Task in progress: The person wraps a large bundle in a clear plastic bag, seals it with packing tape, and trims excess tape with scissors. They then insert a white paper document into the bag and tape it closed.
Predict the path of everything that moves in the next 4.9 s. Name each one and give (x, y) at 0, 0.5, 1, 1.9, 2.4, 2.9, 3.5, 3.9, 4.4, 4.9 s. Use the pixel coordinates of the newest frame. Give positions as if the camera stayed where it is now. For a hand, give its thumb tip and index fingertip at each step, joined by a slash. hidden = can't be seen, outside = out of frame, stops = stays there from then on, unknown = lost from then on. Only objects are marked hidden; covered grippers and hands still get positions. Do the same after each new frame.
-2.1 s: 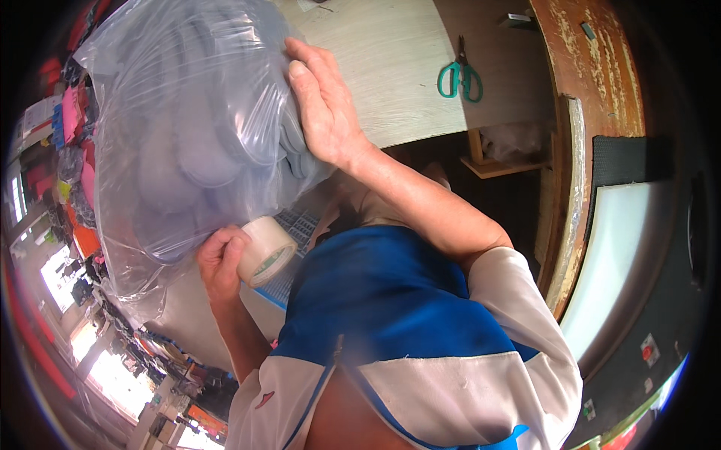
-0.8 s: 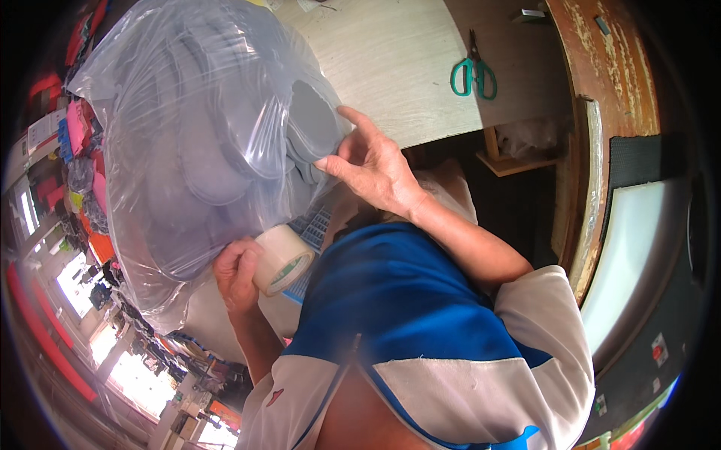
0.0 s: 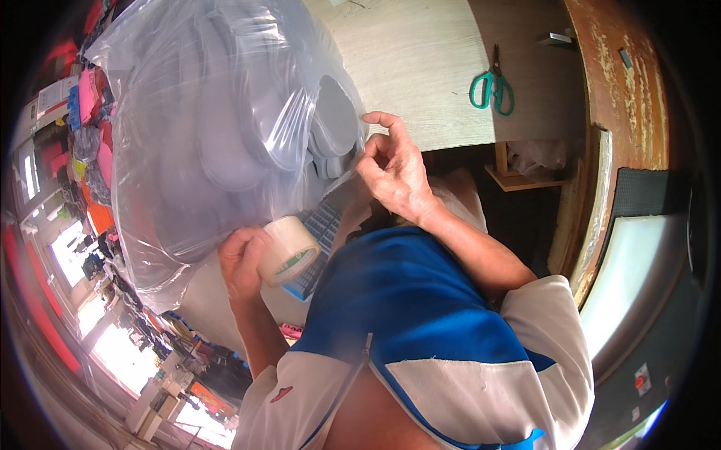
roll of clear packing tape: (287, 251) (286, 245) (290, 250) (338, 259) (321, 257) (334, 233) (358, 220) (353, 227) (360, 246) (367, 258)
large clear plastic bag of grey insoles: (220, 135) (220, 135) (220, 135) (220, 135) (220, 150) (225, 137) (230, 141) (228, 140) (222, 127) (222, 127)
left hand: (258, 238)/(266, 240) (256, 236)/(264, 237) (262, 238)/(271, 240) (334, 251)/(335, 246) (320, 248)/(323, 243) (327, 220)/(330, 219) (356, 209)/(352, 208) (346, 212)/(346, 208) (356, 224)/(352, 219) (376, 268)/(355, 202)
right hand: (362, 160)/(365, 120) (356, 153)/(361, 111) (381, 146)/(382, 110) (358, 166)/(363, 149) (318, 134)/(320, 140) (334, 147)/(336, 158) (356, 148)/(357, 155) (349, 182)/(355, 164) (366, 247)/(362, 229) (393, 234)/(388, 228)

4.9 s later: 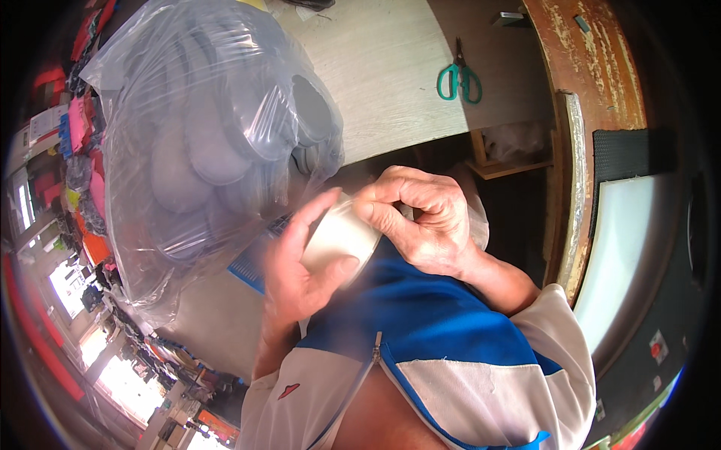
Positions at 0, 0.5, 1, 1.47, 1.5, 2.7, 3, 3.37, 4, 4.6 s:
roll of clear packing tape: (341, 242) (330, 250) (355, 233) (355, 244) (354, 245) (497, 118) (484, 95) (491, 90) (497, 95) (544, 132)
left hand: (352, 253)/(326, 190) (338, 278)/(311, 238) (362, 251)/(339, 205) (361, 262)/(357, 227) (360, 262)/(357, 228) (495, 91)/(492, 97) (482, 73)/(475, 70) (492, 68)/(482, 68) (495, 78)/(489, 78) (532, 143)/(524, 136)
right hand: (363, 214)/(358, 208) (362, 217)/(360, 210) (383, 209)/(382, 202) (377, 224)/(377, 213) (377, 225)/(377, 213) (615, 91)/(613, 44) unknown

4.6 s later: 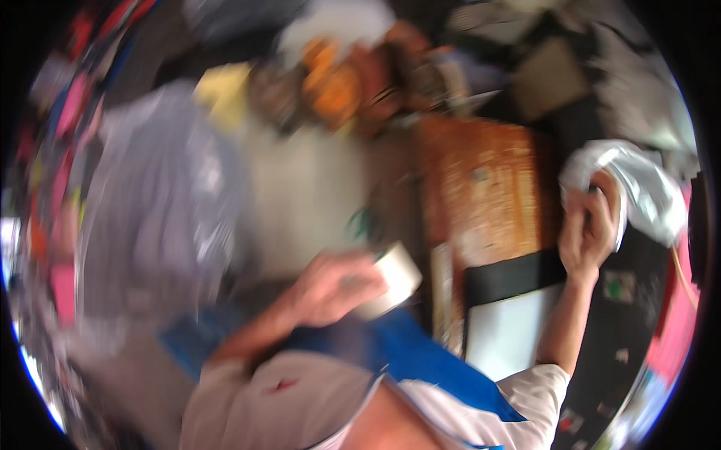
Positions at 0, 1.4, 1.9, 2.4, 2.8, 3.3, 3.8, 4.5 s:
roll of clear packing tape: (390, 279) (158, 327) (152, 329) (153, 323) (154, 322) (155, 320) (160, 317) (161, 322)
small translucent plastic bag: (631, 180) (243, 220) (252, 220) (257, 221) (257, 218) (258, 222) (258, 221) (271, 217)
left hand: (378, 287)/(374, 281) (114, 334)/(121, 337) (117, 347)/(119, 334) (118, 334)/(121, 328) (122, 325)/(127, 323) (121, 323)/(125, 327) (125, 317)/(132, 318) (134, 320)/(136, 326)
right hand: (576, 188)/(582, 199) (239, 282)/(243, 265) (237, 269)/(237, 259) (229, 267)/(235, 259) (223, 263)/(225, 265) (233, 278)/(226, 264) (219, 292)/(210, 267) (229, 274)/(232, 263)

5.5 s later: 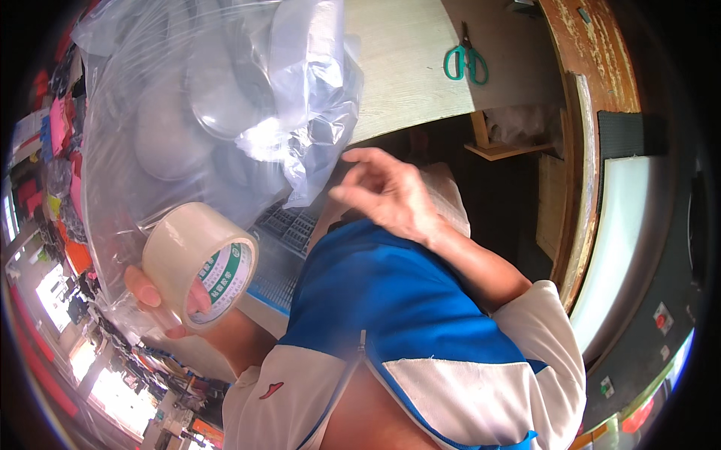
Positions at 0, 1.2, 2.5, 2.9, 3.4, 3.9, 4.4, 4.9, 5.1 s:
roll of clear packing tape: (201, 264) (192, 266) (272, 25) (285, 36) (213, 45) outside outside (187, 41) (182, 53)
left hand: (146, 304)/(151, 301) (145, 326)/(145, 291) (335, 61)/(335, 39) (354, 64)/(340, 4) (200, 39)/outside outside outside (173, 34)/(191, 11) (161, 44)/(175, 18)
right hand: (337, 192)/(341, 160) (378, 109)/(374, 91) (364, 75)/(345, 8) (371, 27)/(362, 12) outside (381, 35)/(375, 40) (340, 67)/(337, 71) (332, 76)/(330, 82) (332, 75)/(329, 81)

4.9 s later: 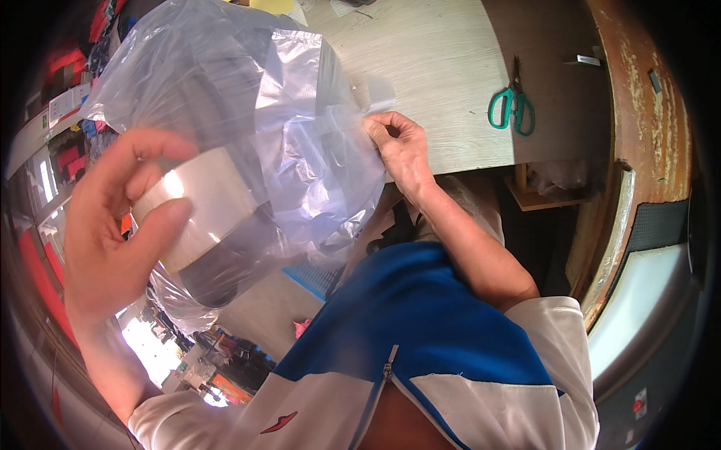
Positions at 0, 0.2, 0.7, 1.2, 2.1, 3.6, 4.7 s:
roll of clear packing tape: (197, 208) (198, 216) (198, 219) (187, 223) (147, 244) (145, 223) (102, 230)
small translucent plastic bag: (310, 146) (310, 146) (310, 146) (310, 146) (310, 146) (295, 171) (297, 166)
left hand: (181, 208)/(188, 159) (176, 213)/(176, 166) (175, 219)/(178, 206) (162, 219)/(164, 229) (127, 241)/(117, 247) (115, 221)/(115, 228) (60, 229)/(65, 233)

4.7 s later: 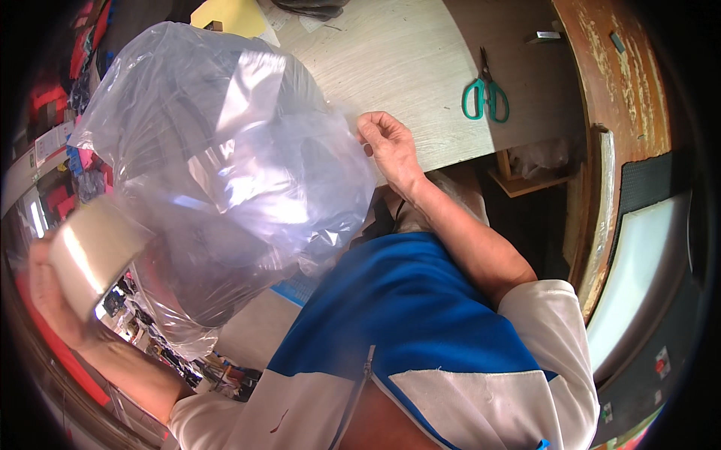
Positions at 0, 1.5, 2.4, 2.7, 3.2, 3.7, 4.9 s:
roll of clear packing tape: (96, 253) (133, 350) (146, 406) (139, 375) (171, 425) (215, 393) hidden
small translucent plastic bag: (282, 169) (294, 199) (235, 303) (245, 297) (221, 391) (233, 416) (251, 350)
left hand: (55, 252)/(60, 257) (87, 369)/(92, 352) (102, 418)/(108, 396) (96, 396)/(91, 371) outside/(132, 419) (218, 380)/(206, 332) (243, 361)/(230, 360)
right hand: (355, 122)/(354, 128) (370, 137)/(370, 139) (321, 247)/(313, 190) (298, 304)/(317, 285) (256, 355)/(183, 309) (277, 348)/(257, 337) (400, 119)/(392, 121)

